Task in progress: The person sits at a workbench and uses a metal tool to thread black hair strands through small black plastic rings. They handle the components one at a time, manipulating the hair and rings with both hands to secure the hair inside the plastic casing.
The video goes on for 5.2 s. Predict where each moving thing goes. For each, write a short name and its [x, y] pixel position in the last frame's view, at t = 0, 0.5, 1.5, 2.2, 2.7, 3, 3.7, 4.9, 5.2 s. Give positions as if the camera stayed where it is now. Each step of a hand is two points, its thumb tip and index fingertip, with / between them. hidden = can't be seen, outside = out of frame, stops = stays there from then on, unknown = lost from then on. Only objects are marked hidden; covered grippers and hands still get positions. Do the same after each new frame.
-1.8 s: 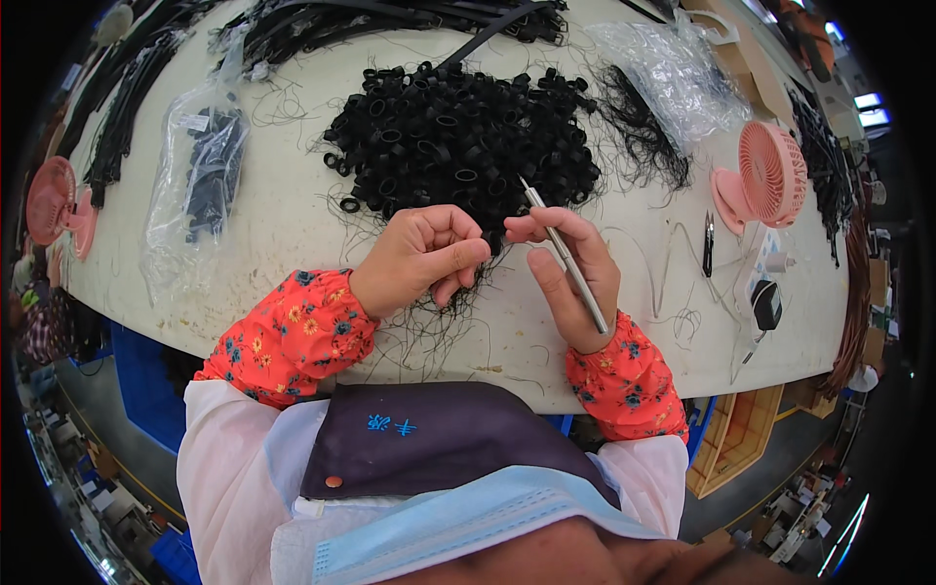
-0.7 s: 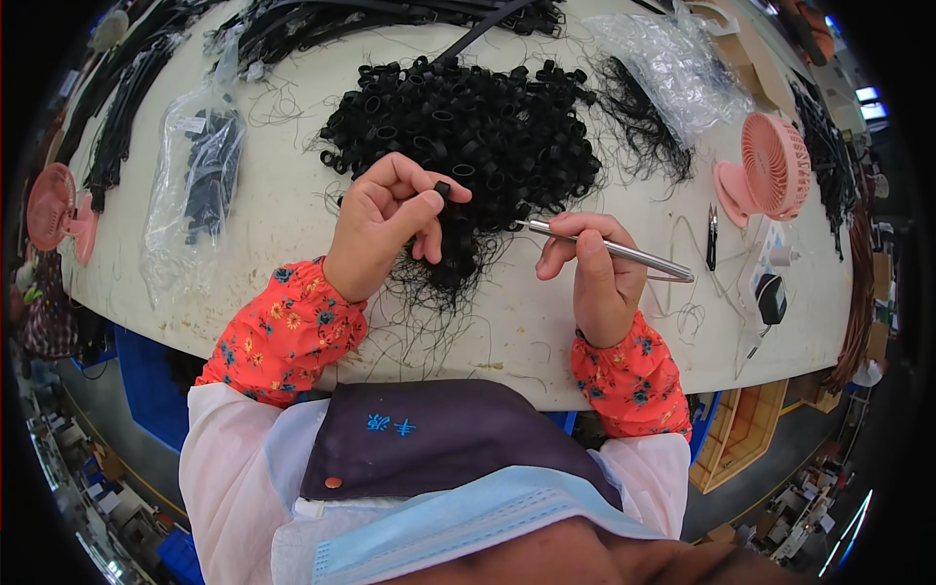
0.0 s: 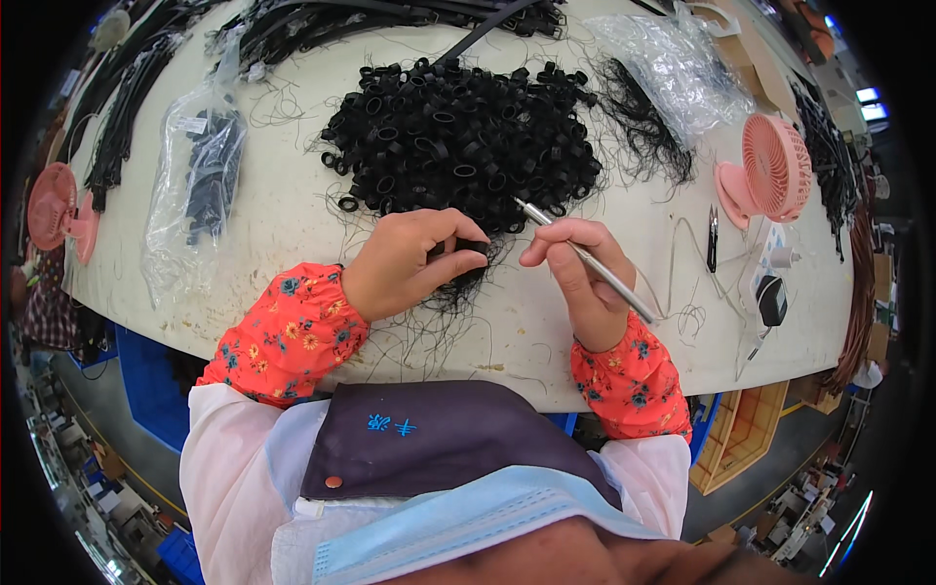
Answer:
silver pen-shaped metal tool: [586, 259] [540, 267] [551, 267] [545, 276] [548, 268] [538, 273] [536, 272] [578, 245] [583, 247]
small black ring: [474, 249] [499, 253] [501, 248] [493, 254] [498, 242] [494, 256] [493, 255] [485, 258] [485, 257]
left hand: [473, 259]/[479, 240] [488, 252]/[494, 241] [484, 247]/[484, 238] [484, 238]/[488, 236] [484, 246]/[497, 231] [481, 249]/[488, 240] [479, 242]/[481, 236] stops
right hand: [552, 253]/[542, 234] [504, 261]/[509, 236] [516, 256]/[523, 239] [511, 258]/[513, 242] [517, 258]/[518, 234] [511, 260]/[509, 239] [511, 256]/[509, 236] [559, 238]/[527, 238] [566, 240]/[531, 240]

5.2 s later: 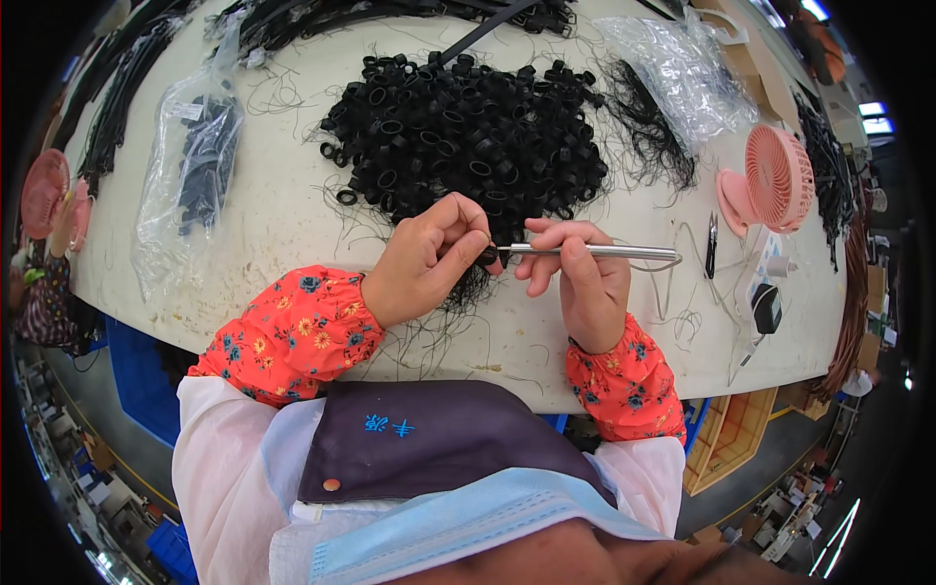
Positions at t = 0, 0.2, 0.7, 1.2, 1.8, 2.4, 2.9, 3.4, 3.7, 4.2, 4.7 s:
silver pen-shaped metal tool: [588, 250] [586, 250] [542, 266] [552, 267] [544, 277] [590, 250] [581, 252] [535, 273] [565, 251] [558, 254] [582, 256]
small black ring: [487, 256] [486, 256] [495, 252] [520, 243] [502, 255] [488, 255] [486, 257] [495, 255] [508, 234] [492, 228] [484, 219]
left hand: [479, 237]/[481, 235] [479, 238]/[481, 235] [479, 237]/[479, 234] [478, 226]/[489, 201] [485, 242]/[491, 237] [480, 234]/[477, 232] [480, 237]/[477, 232] [483, 235]/[482, 227] [488, 238]/[498, 221] [483, 228]/[483, 226] [475, 214]/[476, 213]
right hand: [572, 243]/[535, 241] [568, 243]/[533, 242] [505, 264]/[517, 233] [530, 249]/[531, 232] [514, 261]/[518, 244] [574, 245]/[542, 236] [562, 247]/[530, 240] [507, 263]/[512, 237] [523, 249]/[537, 216] [526, 248]/[531, 215] [557, 251]/[531, 232]

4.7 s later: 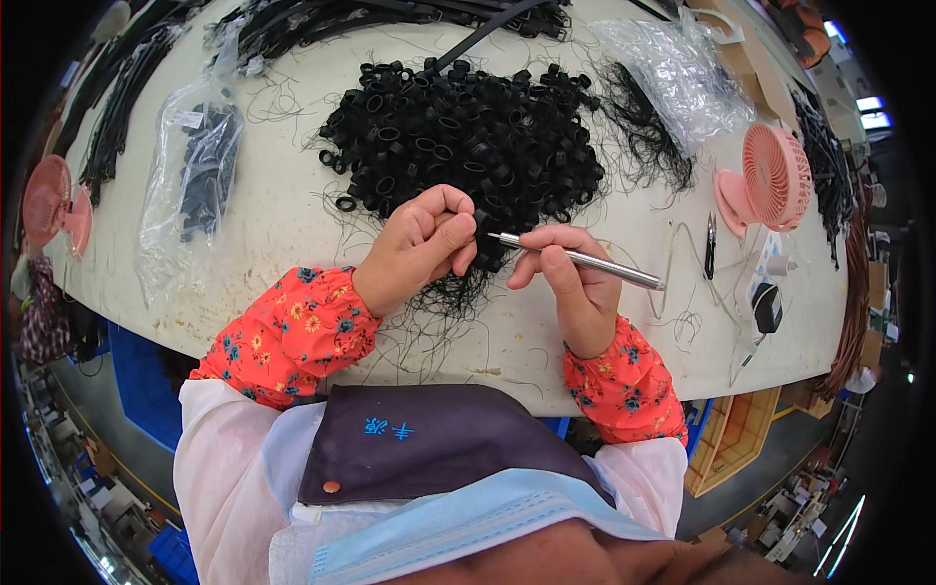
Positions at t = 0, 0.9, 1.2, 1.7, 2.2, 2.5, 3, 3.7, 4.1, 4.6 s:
silver pen-shaped metal tool: [578, 259] [592, 256] [574, 261] [593, 258] [542, 264] [538, 277] [554, 261] [586, 265] [613, 256] [611, 252]
small black ring: [481, 224] [485, 219] [476, 228] [477, 227] [498, 263] [489, 261] [495, 247] [488, 236] [449, 207] hidden
left hand: [471, 219]/[473, 218] [473, 218]/[472, 220] [469, 224]/[468, 224] [467, 230]/[465, 228] [476, 268]/[486, 252] [487, 272]/[499, 244] [485, 249]/[484, 251] [478, 238]/[477, 237] [438, 202]/[438, 207] [452, 251]/[465, 235]
right hand: [553, 254]/[527, 236] [563, 249]/[538, 233] [543, 258]/[518, 246] [560, 253]/[539, 235] [499, 280]/[508, 245] [498, 280]/[512, 257] [518, 268]/[526, 236] [561, 260]/[534, 247] [607, 244]/[569, 231] [607, 240]/[569, 227]

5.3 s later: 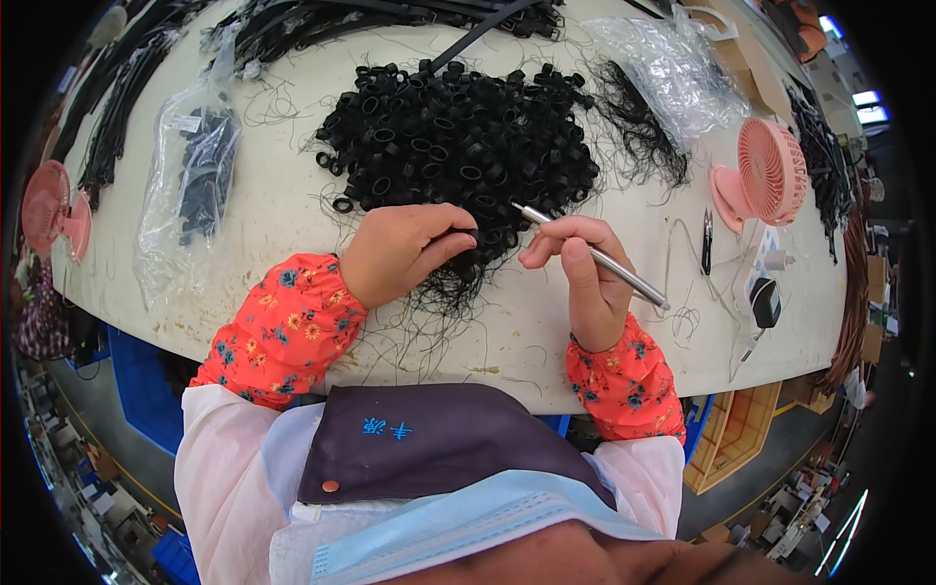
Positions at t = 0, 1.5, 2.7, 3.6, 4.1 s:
silver pen-shaped metal tool: [594, 254] [549, 266] [578, 256] [547, 270] [539, 277]
small black ring: [471, 237] [502, 258] [477, 259] [502, 252] [494, 263]
left hand: [466, 245]/[468, 228] [479, 257]/[489, 241] [471, 238]/[471, 236] [481, 254]/[491, 238] [479, 246]/[478, 245]
right hand: [565, 250]/[548, 229] [509, 267]/[517, 243] [562, 253]/[528, 244] [519, 261]/[523, 240] [510, 271]/[514, 249]

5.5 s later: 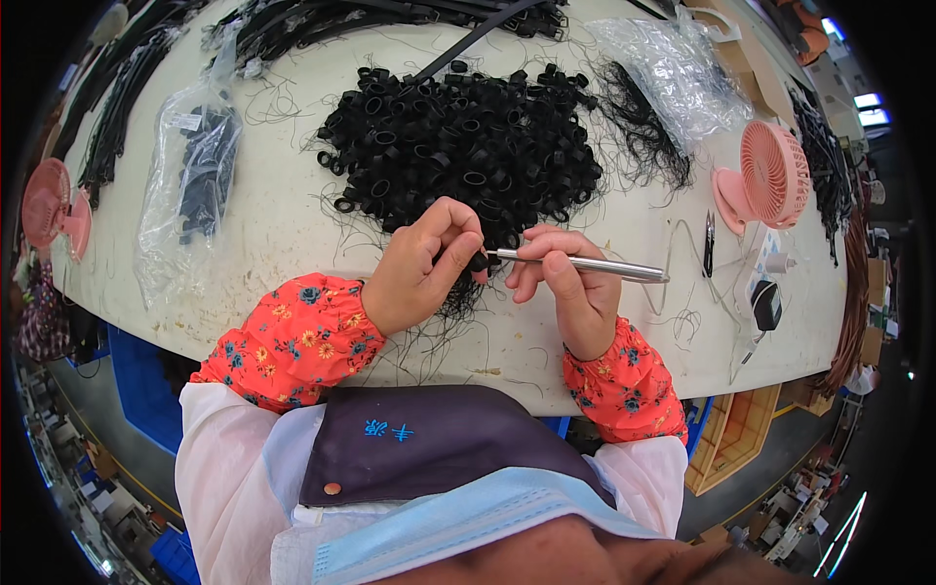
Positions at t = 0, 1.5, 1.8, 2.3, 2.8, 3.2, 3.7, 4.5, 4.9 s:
silver pen-shaped metal tool: [579, 263] [551, 257] [569, 255] [581, 264] [581, 264] [536, 261] [546, 266] [587, 258] [596, 258]
small black ring: hidden [499, 247] [486, 230] [481, 229] [483, 232] [498, 258] [500, 258] [488, 236] [488, 236]
right hand: [553, 261]/[525, 251] [511, 263]/[521, 224] [542, 248]/[540, 214] [553, 257]/[530, 245] [555, 258]/[532, 245] [501, 270]/[506, 235] [508, 273]/[516, 243] [568, 251]/[539, 241] [567, 253]/[550, 233]

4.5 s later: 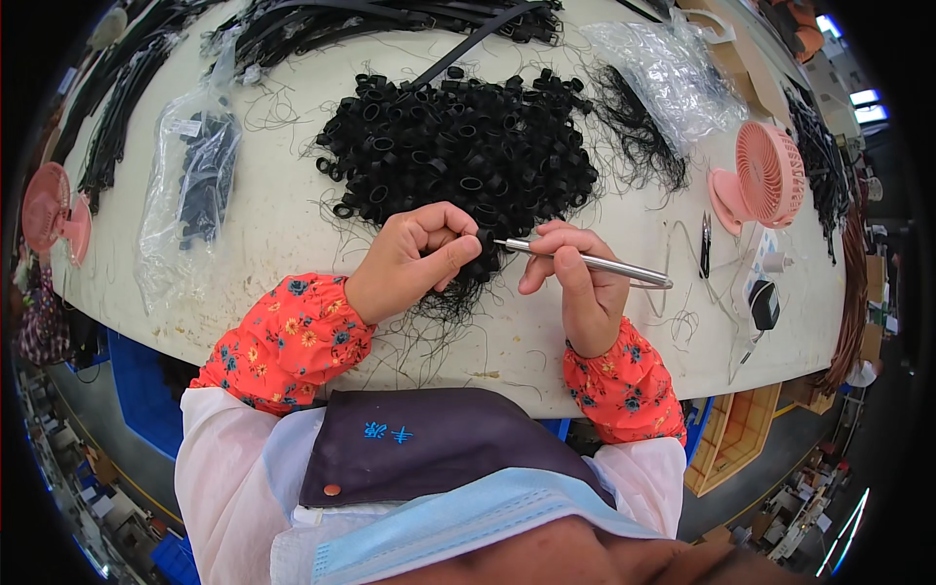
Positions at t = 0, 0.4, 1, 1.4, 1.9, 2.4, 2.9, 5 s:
silver pen-shaped metal tool: [584, 260] [592, 260] [559, 266] [563, 262] [564, 261] [531, 279] [563, 259] hidden
small black ring: [486, 240] [485, 240] [510, 258] hidden hidden hidden hidden hidden
small black ring: hidden hidden hidden hidden [478, 273] [497, 263] [520, 251] [478, 264]
left hand: [476, 244]/[472, 243] [475, 246]/[474, 243] [450, 224]/[471, 247] [473, 238]/[476, 262] [480, 285]/[476, 264] [492, 269]/[480, 269] [456, 224]/[471, 206] [473, 243]/[470, 244]
right hand: [565, 254]/[536, 245] [563, 256]/[547, 237] [515, 269]/[529, 243] [532, 258]/[534, 238] [536, 254]/[533, 238] [491, 283]/[503, 257] [526, 258]/[534, 233] unknown

